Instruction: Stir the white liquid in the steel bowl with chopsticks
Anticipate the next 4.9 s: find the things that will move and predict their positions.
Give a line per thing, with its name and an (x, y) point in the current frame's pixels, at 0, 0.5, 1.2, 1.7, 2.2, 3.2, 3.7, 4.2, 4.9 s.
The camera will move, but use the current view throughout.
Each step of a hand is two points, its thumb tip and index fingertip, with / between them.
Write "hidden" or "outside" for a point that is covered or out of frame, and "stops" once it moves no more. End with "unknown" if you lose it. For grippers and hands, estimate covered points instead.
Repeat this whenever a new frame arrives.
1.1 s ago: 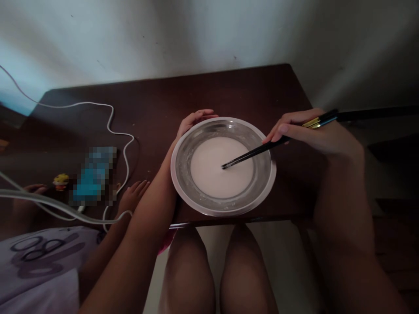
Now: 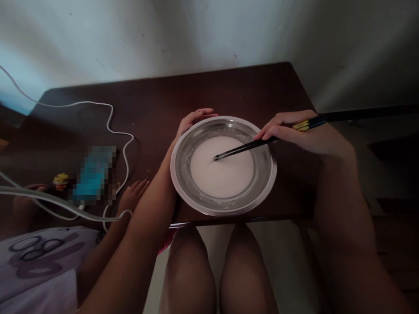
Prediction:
black chopsticks with gold bands: (270, 139) (275, 137) (268, 147) (270, 140) (274, 137) (268, 149) (265, 145) (274, 138) (264, 148)
right hand: (263, 131)/(263, 143) (265, 129)/(266, 141) (261, 136)/(262, 147) (262, 132)/(264, 144) (263, 129)/(264, 142) (260, 139)/(263, 149) (262, 135)/(264, 147) (266, 127)/(268, 141) (260, 135)/(263, 148)

